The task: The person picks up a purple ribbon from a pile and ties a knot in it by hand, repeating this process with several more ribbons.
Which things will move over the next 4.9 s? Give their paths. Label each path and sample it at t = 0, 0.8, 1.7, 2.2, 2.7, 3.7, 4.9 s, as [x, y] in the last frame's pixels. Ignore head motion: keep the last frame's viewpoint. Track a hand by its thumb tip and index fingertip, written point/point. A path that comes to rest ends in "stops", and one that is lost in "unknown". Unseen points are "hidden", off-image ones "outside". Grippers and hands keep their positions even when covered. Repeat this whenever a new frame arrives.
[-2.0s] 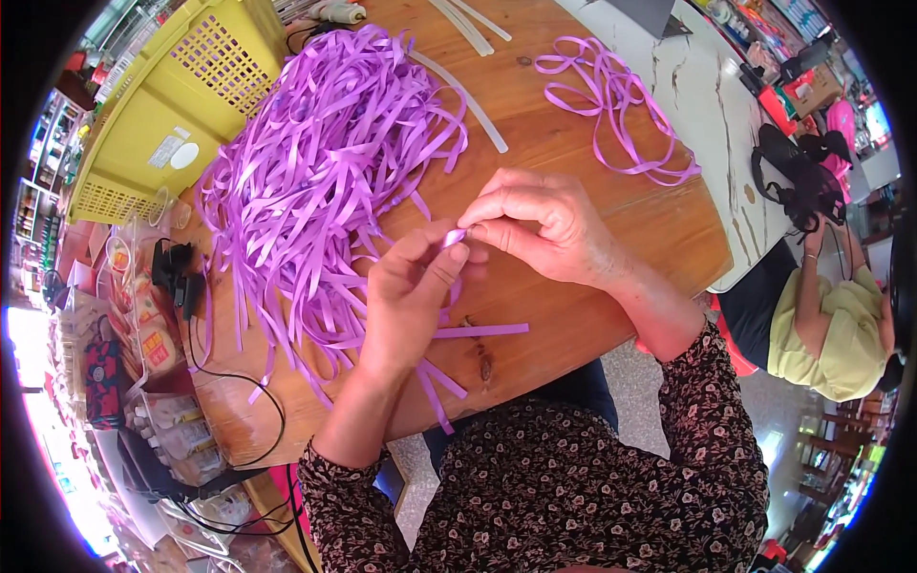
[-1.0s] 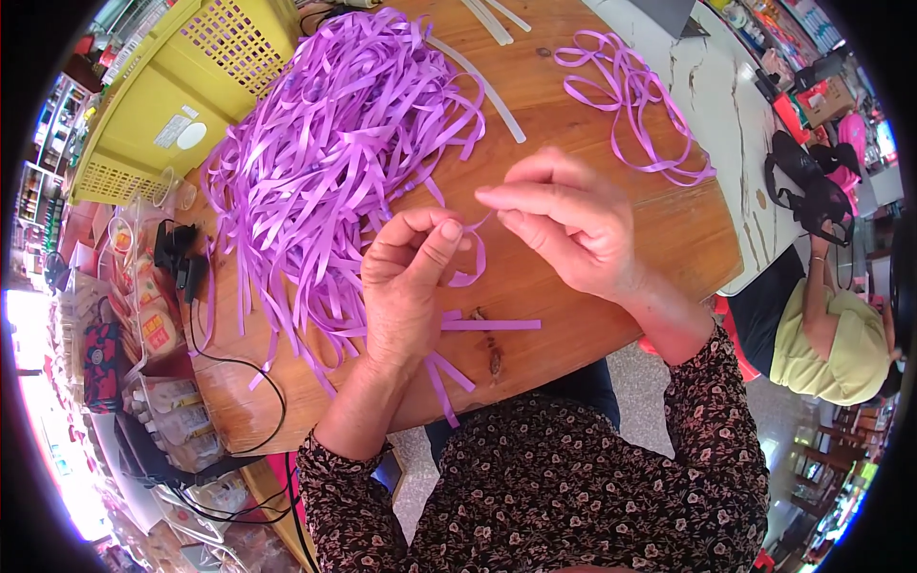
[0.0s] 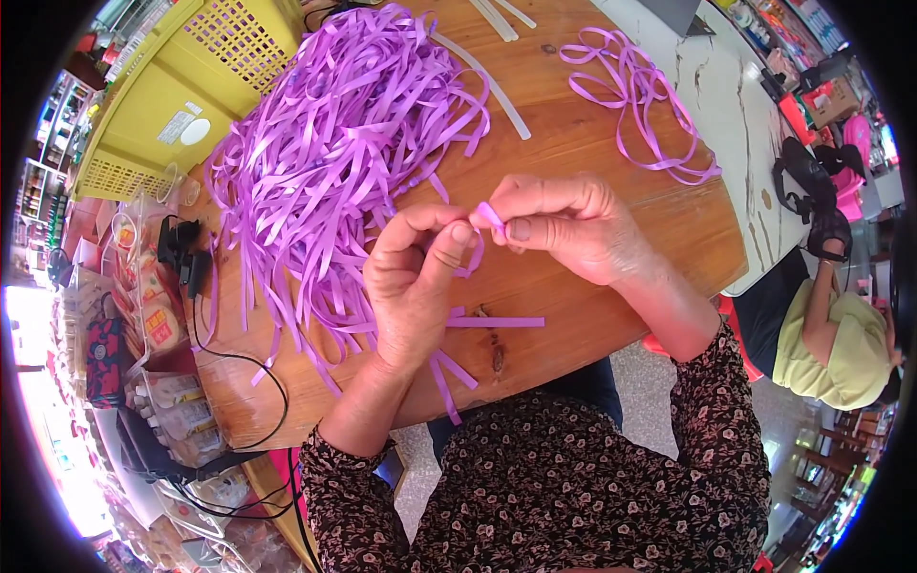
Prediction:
purple ribbon: [483, 219] [471, 226] [471, 274] [468, 232] [480, 235] [475, 234] [494, 236]
left hand: [460, 228]/[460, 215] [464, 233]/[468, 225] [471, 243]/[471, 236] [471, 233]/[469, 231] [482, 242]/[476, 233] [462, 243]/[469, 229] [482, 253]/[479, 235]
right hand: [506, 249]/[484, 226] [486, 235]/[474, 205] [505, 267]/[479, 246] [498, 238]/[491, 220] [501, 229]/[496, 226] [495, 238]/[487, 220] [512, 228]/[511, 220]

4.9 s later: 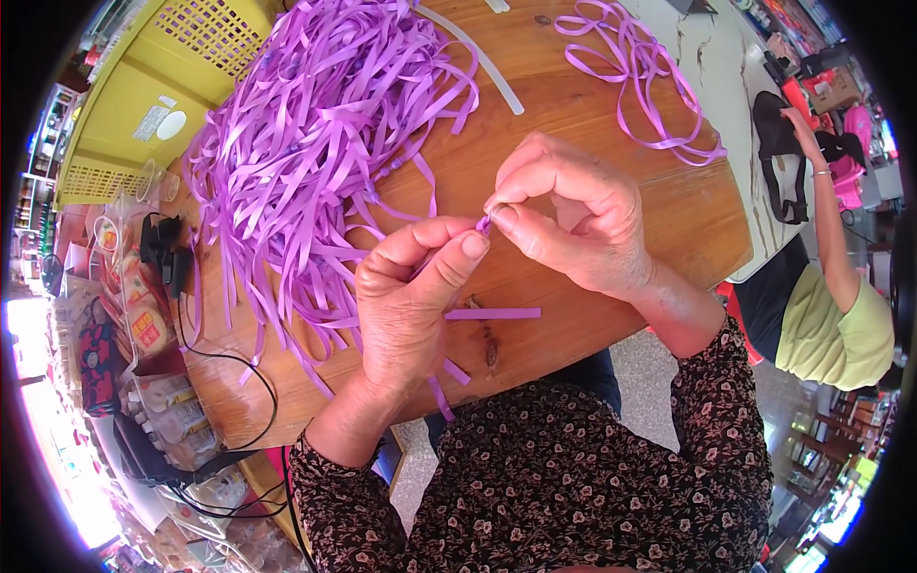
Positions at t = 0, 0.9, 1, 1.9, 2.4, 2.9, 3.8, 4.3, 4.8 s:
purple ribbon: [483, 225] [479, 238] [476, 236] [458, 234] [436, 219] [439, 225] [494, 226] [470, 196] [474, 213]
left hand: [470, 245]/[467, 224] [466, 238]/[474, 231] [460, 236]/[466, 231] [431, 236]/[433, 237] [397, 225]/[409, 234] [324, 207]/[349, 205] [471, 228]/[468, 182] [426, 202]/[406, 140] [449, 206]/[448, 176]
right hand: [504, 215]/[503, 208] [505, 252]/[499, 226] [501, 250]/[501, 229] [497, 235]/[497, 219] [438, 279]/[408, 204] [533, 201]/[521, 190] [507, 222]/[481, 198] [505, 201]/[489, 188] [497, 214]/[494, 198]

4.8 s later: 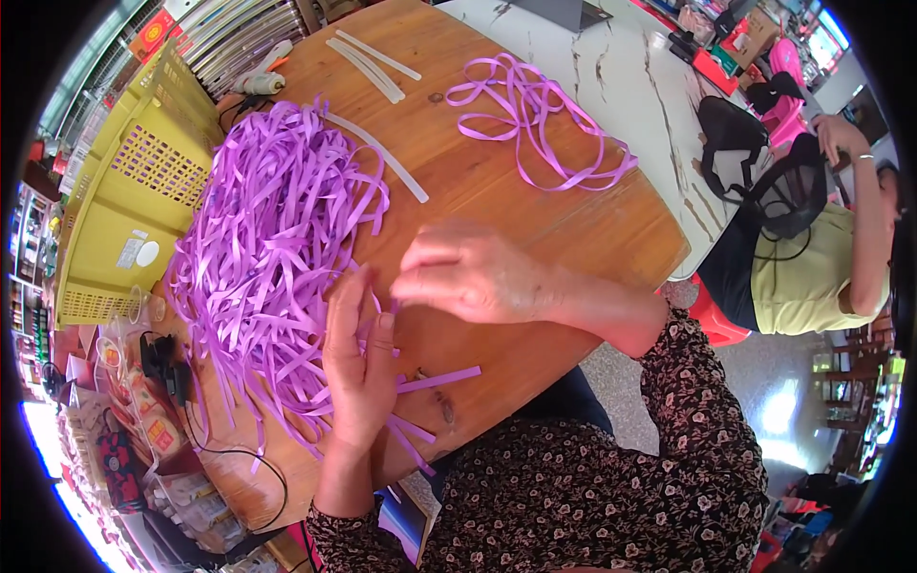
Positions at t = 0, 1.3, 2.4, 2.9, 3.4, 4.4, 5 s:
left hand: [373, 303]/[368, 278] [374, 309]/[344, 269] [391, 308]/[386, 296] [398, 310]/[392, 293] [394, 310]/[391, 300] [377, 306]/[377, 298] [384, 312]/[383, 304]
right hand: [413, 299]/[405, 289] [430, 293]/[424, 285] [416, 324]/[396, 318] [413, 297]/[386, 290] [408, 303]/[384, 283] [406, 306]/[397, 290] [419, 304]/[418, 299]

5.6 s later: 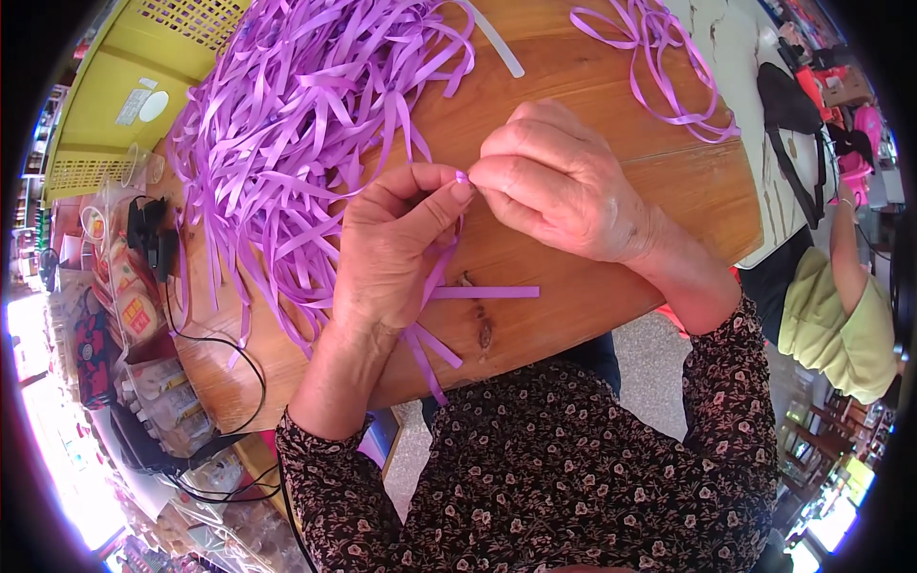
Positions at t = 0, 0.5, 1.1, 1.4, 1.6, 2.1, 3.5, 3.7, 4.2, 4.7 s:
purple ribbon: [461, 180] [461, 175] [465, 172] [459, 168] [454, 166] [459, 179] [464, 185] [481, 190] [448, 173] [467, 184]
left hand: [458, 181]/[462, 175] [460, 186]/[459, 175] [451, 185]/[457, 172] [445, 179]/[451, 170] [440, 179]/[450, 169] [450, 191]/[457, 173] [458, 191]/[458, 177] [461, 191]/[461, 177] [414, 180]/[411, 171] [446, 186]/[444, 166]
right hand: [494, 180]/[492, 175] [483, 179]/[476, 168] [484, 172]/[474, 170] [478, 168]/[473, 151] [481, 174]/[476, 159] [488, 184]/[483, 171] [515, 199]/[494, 165] [516, 204]/[493, 167] [537, 179]/[532, 164] [509, 218]/[481, 197]

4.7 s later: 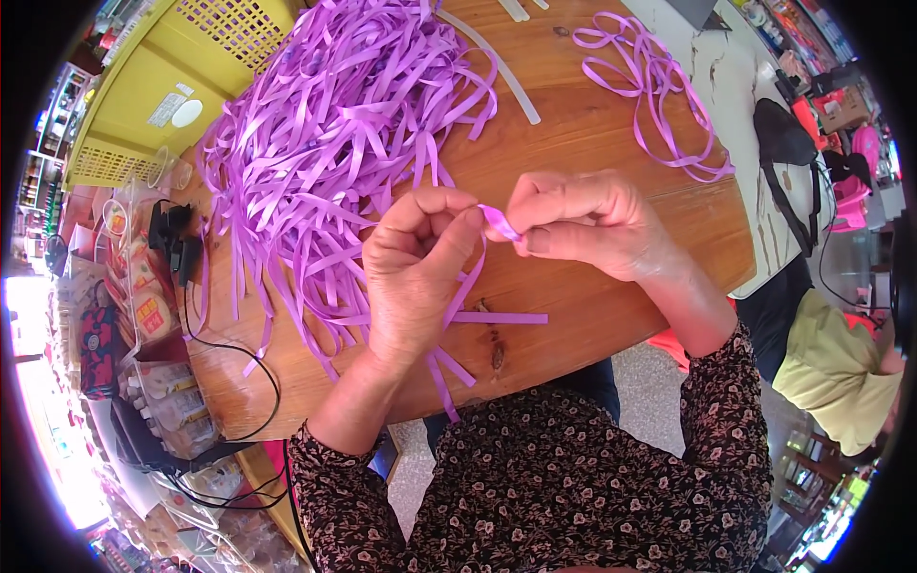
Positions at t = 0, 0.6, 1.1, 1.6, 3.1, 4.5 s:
purple ribbon: [490, 219] [475, 201] [484, 217] [491, 216] [501, 231] [492, 233]
left hand: [471, 220]/[471, 202] [482, 226]/[484, 209] [476, 224]/[483, 220] [485, 222]/[491, 220] [504, 251]/[507, 234] [488, 247]/[490, 240]
right hand: [525, 249]/[503, 230] [504, 228]/[474, 197] [515, 216]/[505, 199] [510, 211]/[491, 196] [522, 230]/[523, 225] [524, 255]/[512, 231]

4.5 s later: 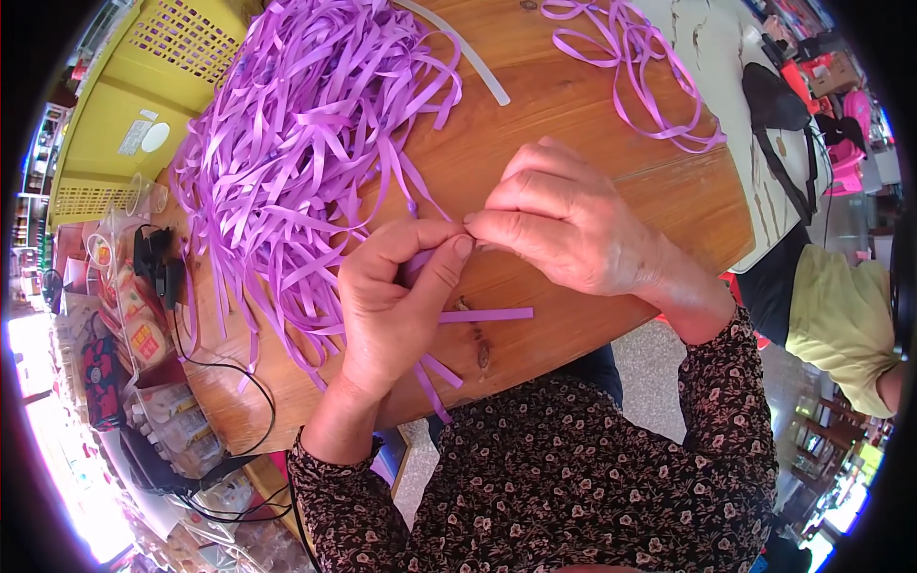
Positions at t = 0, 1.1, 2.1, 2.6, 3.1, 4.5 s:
purple ribbon: [464, 229] [446, 227] [445, 221] [439, 215] [434, 212] [460, 217]
left hand: [461, 244]/[463, 237] [399, 233]/[401, 232] [407, 238]/[407, 231] [385, 231]/[382, 227] [375, 224]/[372, 218] [440, 248]/[440, 230]
right hand: [501, 250]/[484, 226] [507, 227]/[503, 216] [488, 231]/[470, 185] [500, 215]/[505, 204] [495, 208]/[501, 196] [520, 170]/[492, 156]

